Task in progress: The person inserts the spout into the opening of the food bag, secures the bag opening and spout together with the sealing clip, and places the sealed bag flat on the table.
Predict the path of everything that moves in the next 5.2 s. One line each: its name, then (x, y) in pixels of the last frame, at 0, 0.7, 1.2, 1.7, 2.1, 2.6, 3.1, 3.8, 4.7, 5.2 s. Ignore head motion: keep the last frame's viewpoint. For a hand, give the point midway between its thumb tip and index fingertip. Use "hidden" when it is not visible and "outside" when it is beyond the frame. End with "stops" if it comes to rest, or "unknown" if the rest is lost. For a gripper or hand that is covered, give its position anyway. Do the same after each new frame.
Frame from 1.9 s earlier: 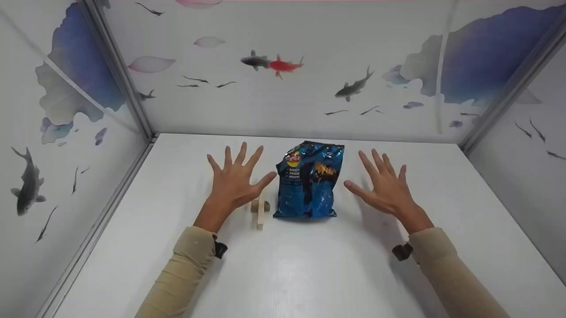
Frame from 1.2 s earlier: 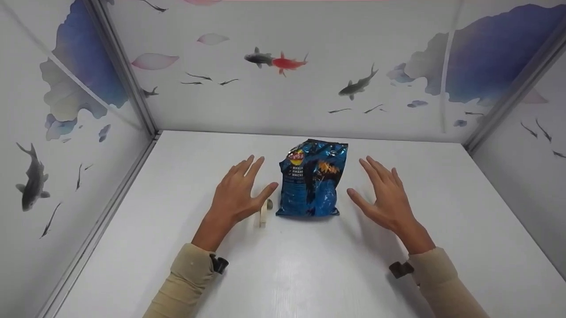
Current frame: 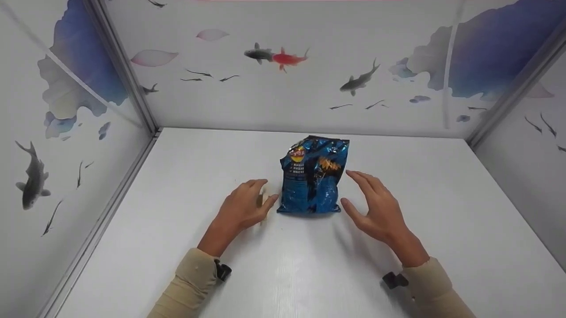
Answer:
cream sealing clip: (264, 202) (265, 197) (264, 189) (288, 198) (306, 211) stops
beige capped spout: (260, 201) (258, 196) (256, 190) (279, 197) (295, 208) (298, 205) (299, 207) (300, 207) (300, 206) (297, 202)
left hand: (276, 190) (272, 196) (269, 193) (291, 204) (307, 215) (314, 210) (313, 213) (313, 214) (313, 213) (310, 209)
right hand: (348, 187) (337, 196) (336, 197) (333, 200) (330, 205) (330, 209) (328, 213) stops

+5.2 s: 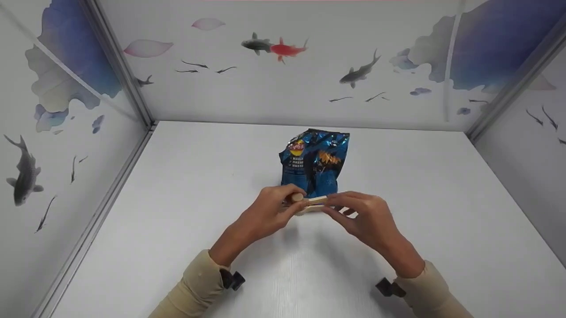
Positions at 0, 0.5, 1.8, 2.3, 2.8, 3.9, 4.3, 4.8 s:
cream sealing clip: (309, 206) (305, 214) (302, 229) (302, 233) stops
beige capped spout: (298, 198) (298, 200) (295, 191) (294, 189) (293, 188) (288, 183) (288, 178) (283, 170)
left hand: (310, 203) (309, 204) (307, 193) (305, 191) (304, 190) (298, 182) (294, 176) (287, 167)
right hand: (328, 210) (321, 228) (323, 240) (323, 245) (324, 246) (322, 219) (332, 200) (333, 174)

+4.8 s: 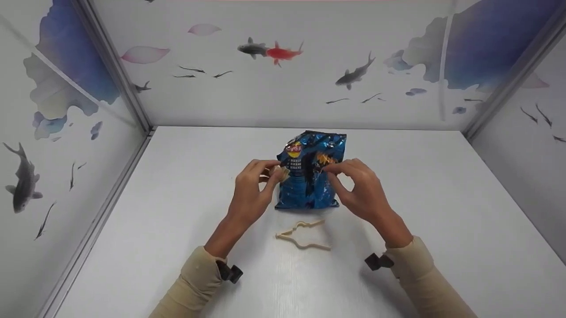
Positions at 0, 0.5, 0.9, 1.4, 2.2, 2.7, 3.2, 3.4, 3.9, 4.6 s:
beige capped spout: (281, 172) (280, 166) (278, 161) (282, 147) (291, 147) stops
left hand: (285, 169) (281, 163) (278, 156) (284, 143) (294, 144) (298, 146) stops
right hand: (330, 175) (328, 144) (321, 135) (322, 137) (322, 140) (314, 146) (311, 148) (310, 149) stops

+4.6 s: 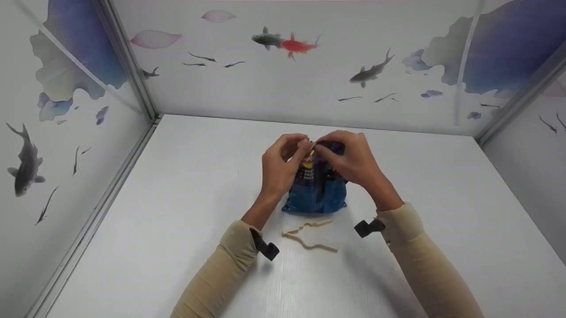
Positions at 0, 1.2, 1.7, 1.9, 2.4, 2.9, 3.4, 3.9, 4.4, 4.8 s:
cream sealing clip: (309, 236) (309, 236) (309, 236) (309, 236) (307, 235) (305, 230) (292, 211) (273, 182) (280, 175) (287, 168)
left hand: (312, 142) (295, 175) (295, 220) (294, 232) (291, 230) (286, 226) (270, 214) (253, 195) (258, 186) (268, 176)

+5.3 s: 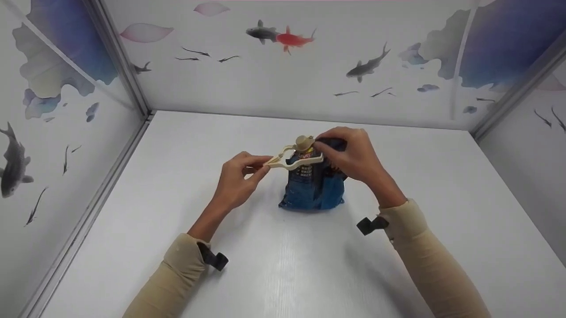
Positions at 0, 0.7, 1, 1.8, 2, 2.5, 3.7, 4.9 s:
cream sealing clip: (294, 158) (302, 160) (302, 160) (305, 154) (306, 154) (310, 153) stops
left hand: (275, 165) (285, 159) (285, 159) (287, 159) (294, 155) (308, 147) (310, 150) (313, 154)

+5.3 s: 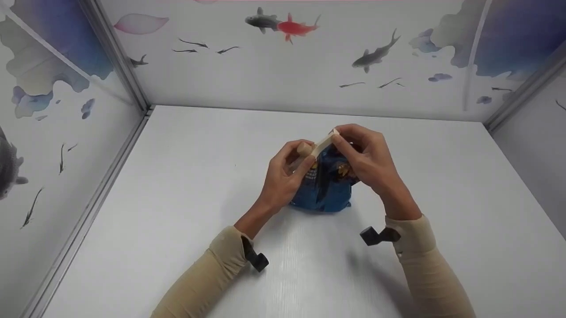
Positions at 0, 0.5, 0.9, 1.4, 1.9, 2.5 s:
cream sealing clip: (315, 151) (313, 151) (311, 153) (311, 154) (307, 153) (303, 157)
left hand: (317, 152) (315, 152) (315, 154) (314, 163) (306, 174) (305, 170)
right hand: (334, 138) (333, 138) (344, 141) (355, 160) (353, 181) (351, 188)

